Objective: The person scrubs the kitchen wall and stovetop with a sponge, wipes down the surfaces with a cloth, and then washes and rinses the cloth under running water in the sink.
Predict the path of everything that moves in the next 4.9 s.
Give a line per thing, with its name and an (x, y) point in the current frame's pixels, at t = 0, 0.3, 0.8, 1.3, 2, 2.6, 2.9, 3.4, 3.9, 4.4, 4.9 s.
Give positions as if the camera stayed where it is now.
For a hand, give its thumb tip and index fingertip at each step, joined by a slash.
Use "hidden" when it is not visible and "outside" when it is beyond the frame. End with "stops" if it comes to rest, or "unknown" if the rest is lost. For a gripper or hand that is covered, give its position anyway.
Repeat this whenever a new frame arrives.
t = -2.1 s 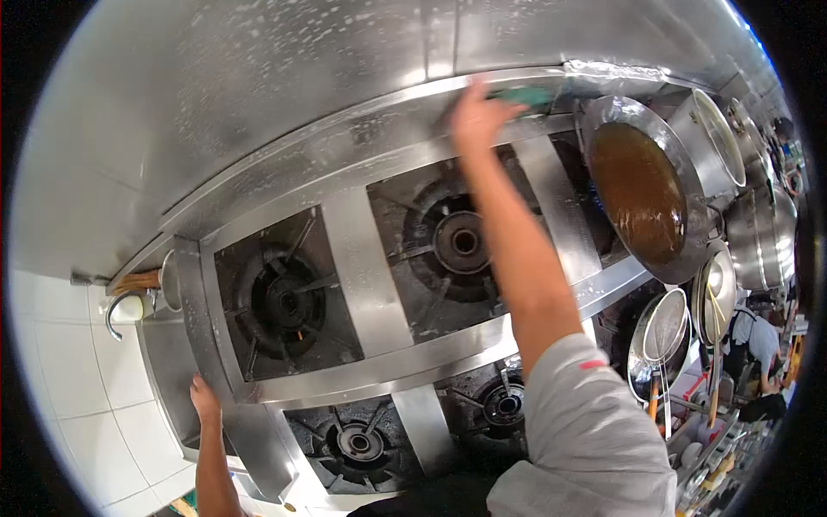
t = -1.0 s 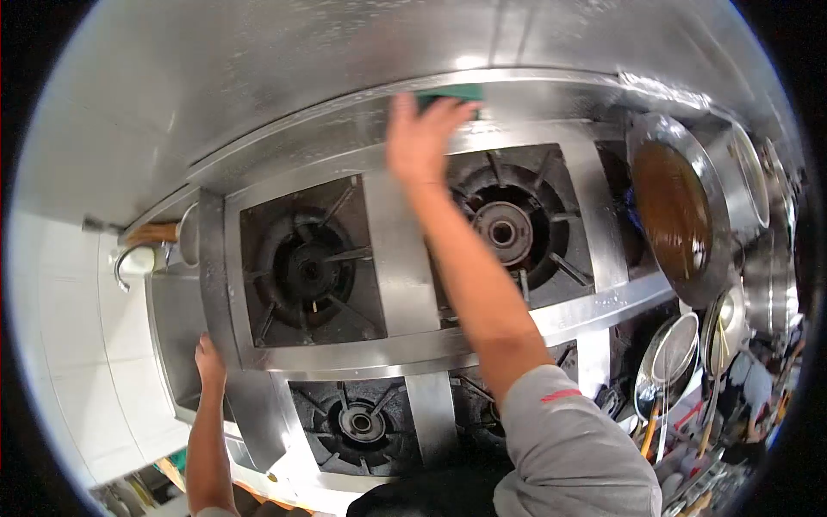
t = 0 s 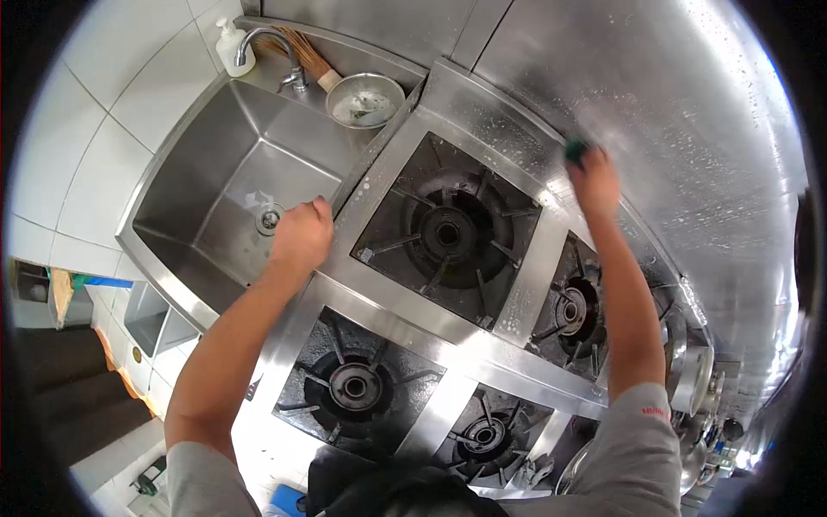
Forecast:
green scouring sponge: (576, 153) (531, 107) (645, 236) (460, 92) (437, 85) (564, 187) (646, 256) (594, 229) (538, 251) (520, 315) (406, 310)
left hand: (319, 216)/(314, 213) (318, 215)/(315, 208) (310, 205)/(296, 197) (347, 194)/(322, 197) (348, 194)/(322, 199) (340, 191)/(309, 207) (335, 190)/(305, 211) (340, 191)/(303, 218) (343, 193)/(313, 220) (351, 194)/(322, 216) (323, 192)/(314, 177)
right hand: (566, 159)/(576, 152) (518, 121)/(526, 136) (637, 238)/(635, 243) (455, 103)/(462, 117) (437, 94)/(440, 110) (558, 194)/(567, 198) (634, 267)/(643, 268) (591, 238)/(592, 247) (543, 265)/(546, 256) (519, 335)/(525, 314) (415, 337)/(417, 328)

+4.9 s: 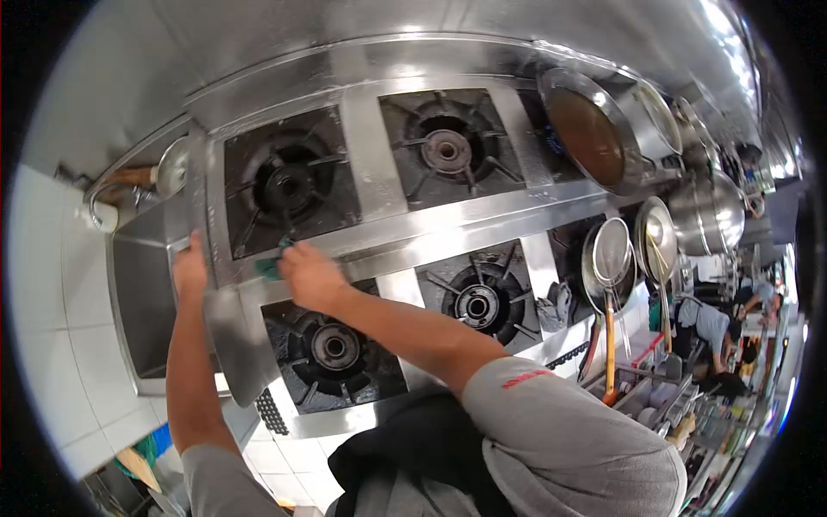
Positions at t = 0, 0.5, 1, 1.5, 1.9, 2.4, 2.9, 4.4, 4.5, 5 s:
green scouring sponge: (274, 264) (539, 187) (496, 95) (356, 49) (145, 166) (185, 168) (253, 81) hidden hidden outside
left hand: (195, 242)/(187, 239) (194, 241)/(187, 247) (193, 236)/(195, 265) (193, 229)/(202, 256) (195, 234)/(204, 258) (192, 234)/(202, 254) (195, 232)/(204, 250) unknown
right hand: (298, 276)/(294, 269) (541, 196)/(541, 195) (502, 103)/(503, 105) (376, 28)/(357, 33) (154, 153)/(149, 149) (187, 164)/(186, 158) (250, 62)/(245, 65) unknown

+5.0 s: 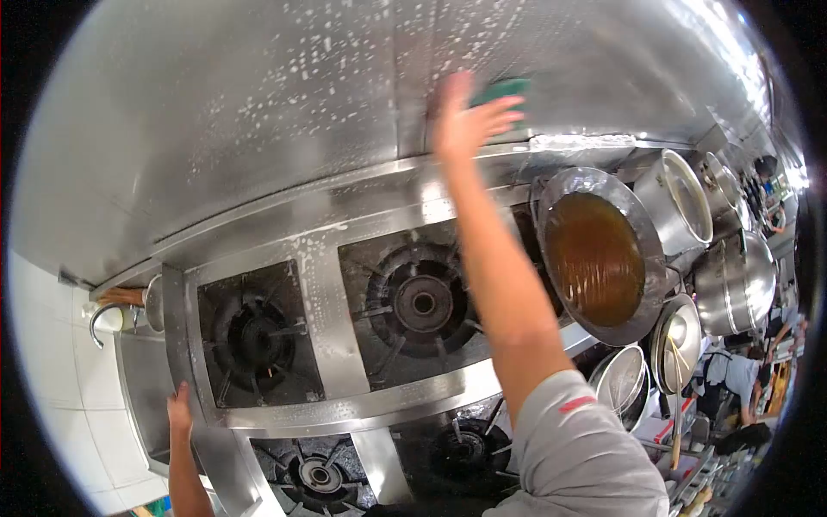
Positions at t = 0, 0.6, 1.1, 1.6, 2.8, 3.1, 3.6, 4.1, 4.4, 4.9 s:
green scouring sponge: (501, 93) (511, 69) (458, 104) hidden (332, 29) (276, 95) (229, 172) hidden (327, 141) (259, 170)
left hand: (184, 383)/(183, 387) (185, 385)/(183, 392) (189, 385)/(183, 385) (189, 388)/(188, 383) (188, 388)/(184, 380) (183, 386)/(186, 385) (184, 388)/(192, 398) stops
right hand: (450, 79)/(514, 106) (435, 57)/(534, 63) (410, 128)/(472, 78) unknown

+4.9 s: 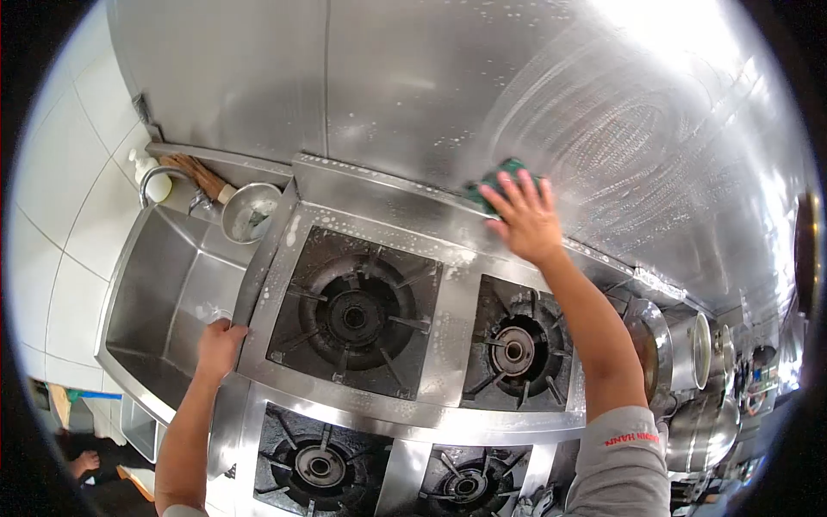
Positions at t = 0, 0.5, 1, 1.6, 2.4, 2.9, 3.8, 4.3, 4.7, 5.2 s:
green scouring sponge: (504, 185) (479, 168) (492, 188) outside outside outside hidden hidden hidden hidden
left hand: (239, 329)/(235, 337) (243, 332)/(237, 323) (239, 331)/(236, 321) (239, 330)/(237, 322) (241, 333)/(238, 320) (237, 337)/(234, 330) (241, 336)/(239, 328) (240, 337)/(237, 327) (244, 343)/(241, 326) (252, 343)/(252, 325)
right hand: (494, 208)/(493, 170) (486, 192)/(477, 154) (497, 209)/(478, 183) outside unknown

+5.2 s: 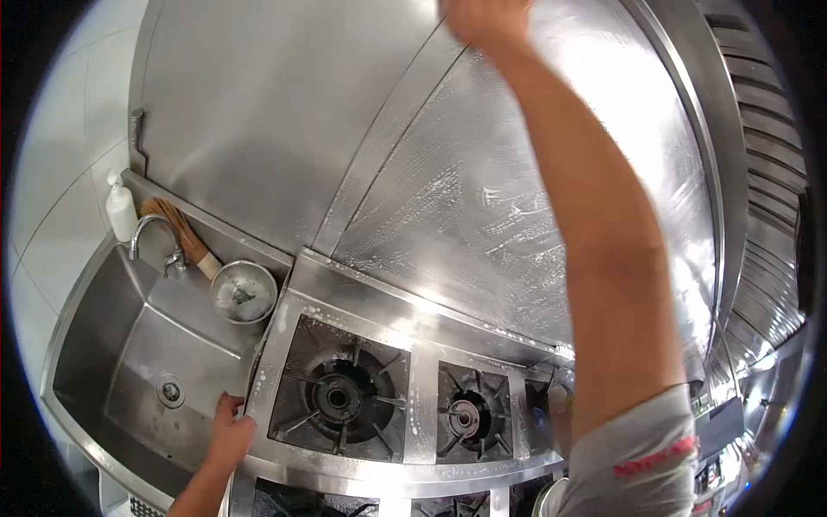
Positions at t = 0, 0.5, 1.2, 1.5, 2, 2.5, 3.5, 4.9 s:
green scouring sponge: (662, 112) (660, 137) (440, 253) (563, 323) (564, 327) (581, 299) (243, 291) (243, 291)
left hand: (247, 422)/(241, 403) (245, 423)/(230, 396) (211, 412)/(201, 399) (217, 414)/(217, 413) (213, 413)/(213, 409) (215, 412)/(212, 400) (243, 416)/(234, 407) outside
right hand: outside (631, 108)/(660, 115) (459, 288)/(486, 267) (563, 309)/(574, 321) (573, 315)/(568, 333) (578, 304)/(587, 303) (368, 438)/(367, 419) outside

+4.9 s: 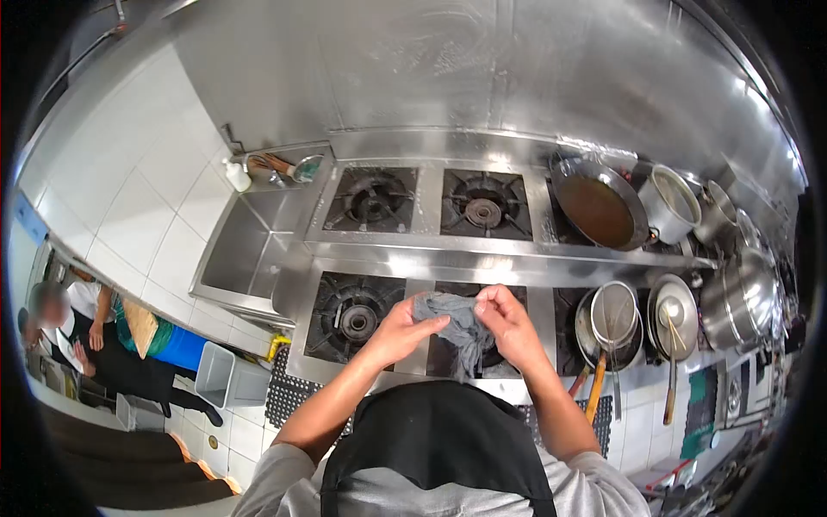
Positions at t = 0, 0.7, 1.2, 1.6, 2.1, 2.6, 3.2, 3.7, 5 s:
gray cloth: (455, 326) (462, 327) (468, 300) (423, 284) (407, 276) (390, 240) (366, 14) (297, 57) outside
left hand: (447, 320)/(452, 306) (424, 351)/(432, 311) (461, 284)/(457, 287) (400, 236)/(384, 243) (407, 242)/(404, 238) (365, 194)/(354, 194) (310, 217)/(308, 209) (305, 213)/(305, 203) (303, 223)/(301, 212)
right hand: (476, 312)/(480, 307) (478, 283)/(466, 283) (494, 269)/(476, 262) (481, 279)/(476, 265) (444, 288)/(418, 307) (405, 219)/(385, 213) outside/(365, 1) (298, 71)/(288, 65) outside

